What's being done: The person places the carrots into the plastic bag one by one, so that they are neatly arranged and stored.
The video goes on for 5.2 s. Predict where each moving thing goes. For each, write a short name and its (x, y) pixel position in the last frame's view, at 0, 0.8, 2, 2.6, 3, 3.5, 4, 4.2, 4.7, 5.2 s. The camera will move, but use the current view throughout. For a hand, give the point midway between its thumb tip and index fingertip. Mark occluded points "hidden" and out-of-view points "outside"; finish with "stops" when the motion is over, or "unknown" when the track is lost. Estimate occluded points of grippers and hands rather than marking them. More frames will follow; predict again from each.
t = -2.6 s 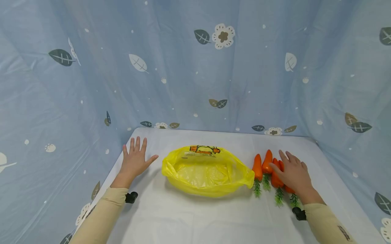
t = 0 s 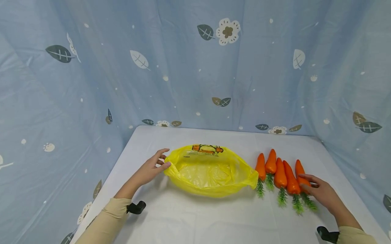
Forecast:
orange toy carrot with green leaves: (302, 177) (303, 177) (302, 174) (299, 172) (296, 171) (294, 170) (290, 170) (288, 170) (284, 169) (279, 169)
left hand: (168, 158) (174, 164) (174, 166) stops
right hand: (301, 180) (302, 180) (303, 177) (299, 175) (297, 174) (295, 174) (291, 173) (290, 173) (286, 172) (282, 172)

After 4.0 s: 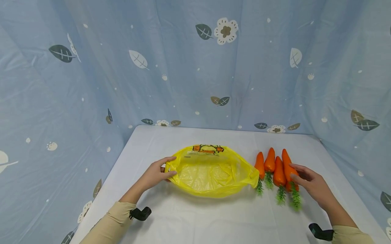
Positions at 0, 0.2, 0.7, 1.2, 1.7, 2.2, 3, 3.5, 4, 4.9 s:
orange toy carrot with green leaves: (289, 168) (287, 168) (283, 167) (278, 167) (274, 167) (269, 166) (259, 165) (251, 165) (244, 165) (227, 170)
right hand: (290, 171) (289, 171) (285, 170) (280, 170) (277, 170) (273, 170) (265, 169) (257, 170) (249, 170) (230, 173)

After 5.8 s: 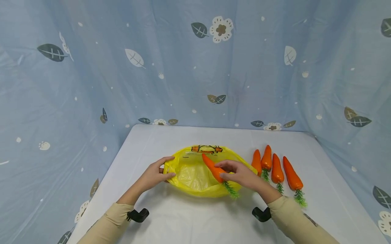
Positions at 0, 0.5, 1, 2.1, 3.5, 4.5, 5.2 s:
orange toy carrot with green leaves: (214, 169) (210, 169) (207, 166) (194, 166) (187, 170) stops
right hand: (216, 172) (210, 169) (207, 164) (191, 167) (182, 175) stops

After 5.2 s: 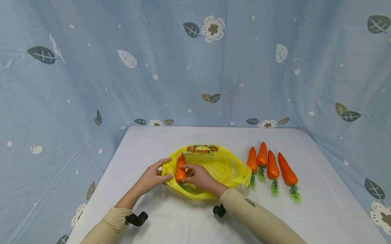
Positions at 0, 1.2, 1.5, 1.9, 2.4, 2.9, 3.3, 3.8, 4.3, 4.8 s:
right hand: (178, 176) (186, 172) (189, 170) (192, 170) (199, 168) (203, 168) (207, 166) (214, 165) (219, 164) (227, 161)

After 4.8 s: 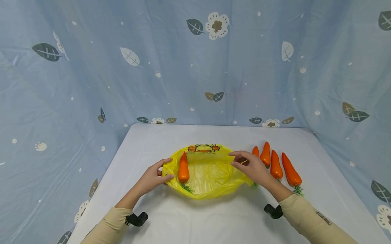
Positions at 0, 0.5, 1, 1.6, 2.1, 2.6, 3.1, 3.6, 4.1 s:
right hand: (230, 161) (236, 161) (243, 161) (248, 161) (257, 162) (263, 163) (272, 164) (281, 164) (288, 167)

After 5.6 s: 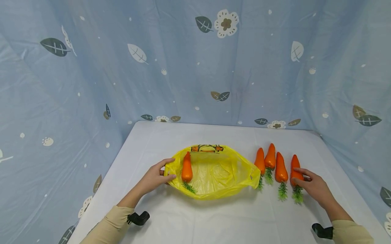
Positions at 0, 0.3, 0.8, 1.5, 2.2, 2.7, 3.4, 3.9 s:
orange toy carrot with green leaves: (296, 173) (296, 172) (296, 172) (297, 172) (297, 168) (295, 167) (291, 166) (288, 165)

